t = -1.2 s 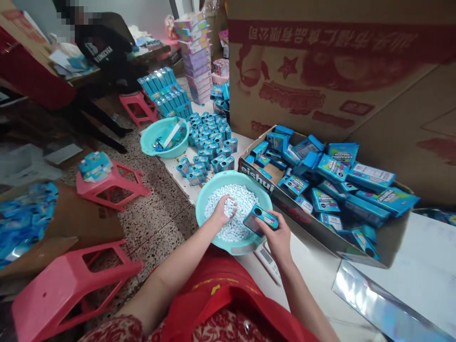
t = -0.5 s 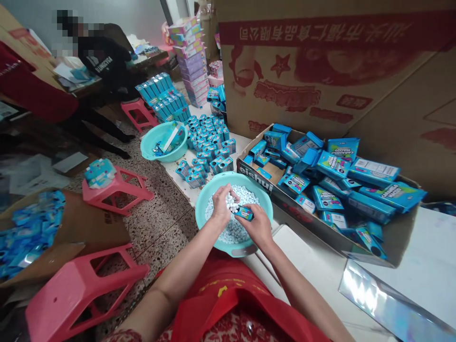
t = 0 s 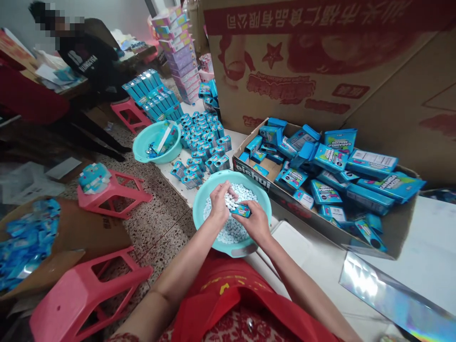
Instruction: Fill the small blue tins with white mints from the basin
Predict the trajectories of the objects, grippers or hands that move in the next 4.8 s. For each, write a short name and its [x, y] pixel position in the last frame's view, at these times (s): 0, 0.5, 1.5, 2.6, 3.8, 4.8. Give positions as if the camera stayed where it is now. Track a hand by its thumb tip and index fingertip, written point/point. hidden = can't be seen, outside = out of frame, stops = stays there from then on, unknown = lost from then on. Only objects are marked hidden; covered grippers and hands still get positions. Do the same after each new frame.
small blue tin: [242, 210] [240, 210] [239, 210] [253, 210] [237, 215] [237, 214]
left hand: [229, 181]/[230, 188] [230, 181]/[230, 188] [233, 183]/[235, 187] [233, 200]/[230, 202] [225, 184]/[223, 188] [227, 185]/[225, 187]
right hand: [233, 213]/[238, 206] [232, 211]/[237, 205] [231, 209]/[236, 203] [246, 211]/[253, 205] [231, 213]/[235, 209] [229, 214]/[234, 208]

